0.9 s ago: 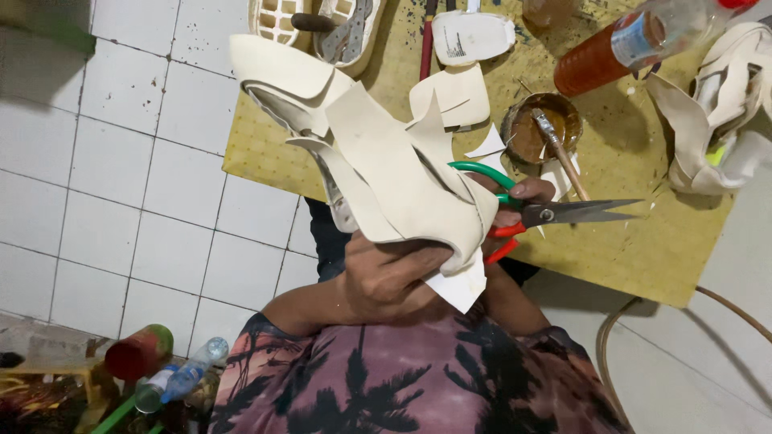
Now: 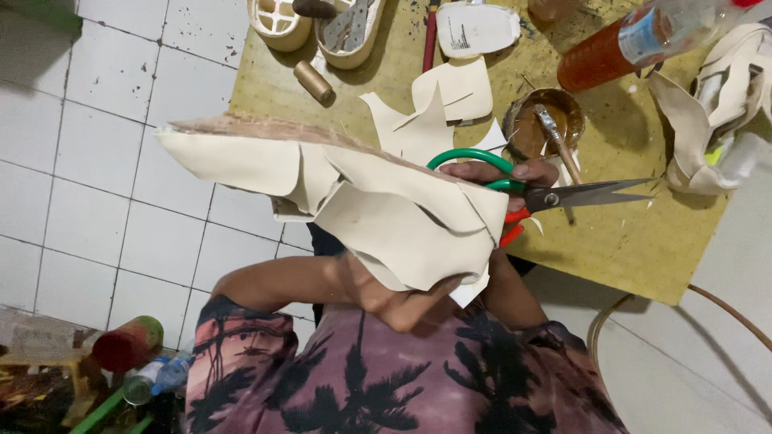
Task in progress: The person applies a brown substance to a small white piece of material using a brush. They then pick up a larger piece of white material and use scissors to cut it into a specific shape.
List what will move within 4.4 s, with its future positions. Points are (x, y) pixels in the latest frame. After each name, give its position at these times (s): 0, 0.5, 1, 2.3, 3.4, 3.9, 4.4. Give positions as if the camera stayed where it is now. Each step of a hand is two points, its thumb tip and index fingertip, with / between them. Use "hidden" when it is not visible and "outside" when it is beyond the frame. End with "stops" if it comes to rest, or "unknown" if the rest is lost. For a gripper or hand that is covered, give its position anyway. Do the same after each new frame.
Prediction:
cream shoe with lime insole: (344, 193) (376, 112) (370, 103) (391, 98) stops
scissors with red and green handles: (540, 199) (484, 161) (454, 170) (465, 212) (448, 233) stops
small white piece of material: (470, 288) (428, 242) hidden (416, 183) (411, 183) (409, 185) (415, 194)
left hand: (462, 276)/(470, 267) (416, 225)/(420, 222) (387, 200)/(390, 183) (419, 194)/(423, 182) (424, 198)/(417, 172) (423, 200)/(416, 173) (431, 211)/(426, 183)
right hand: (520, 180)/(453, 181) (483, 196)/(463, 149) (424, 179)/(432, 164) (451, 264)/(442, 207) (438, 288)/(438, 253) (431, 289)/(435, 253) (435, 281)/(438, 246)

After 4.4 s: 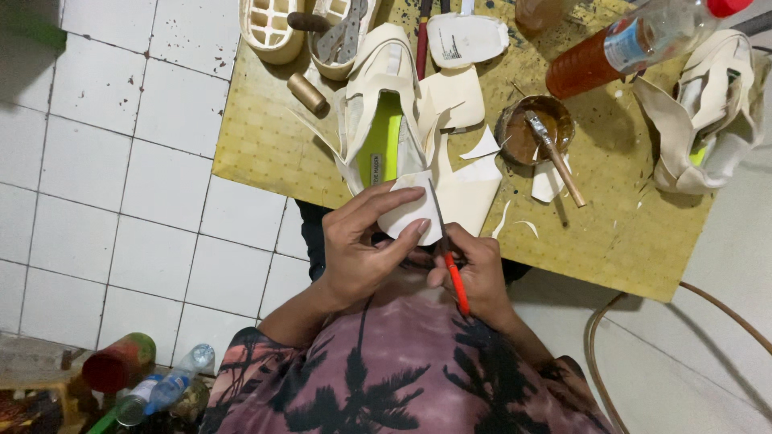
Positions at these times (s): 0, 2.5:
scissors with red and green handles: (444, 245) (599, 220)
small white piece of material: (409, 210) (355, 226)
left hand: (426, 226)/(420, 198) (351, 231)/(352, 227)

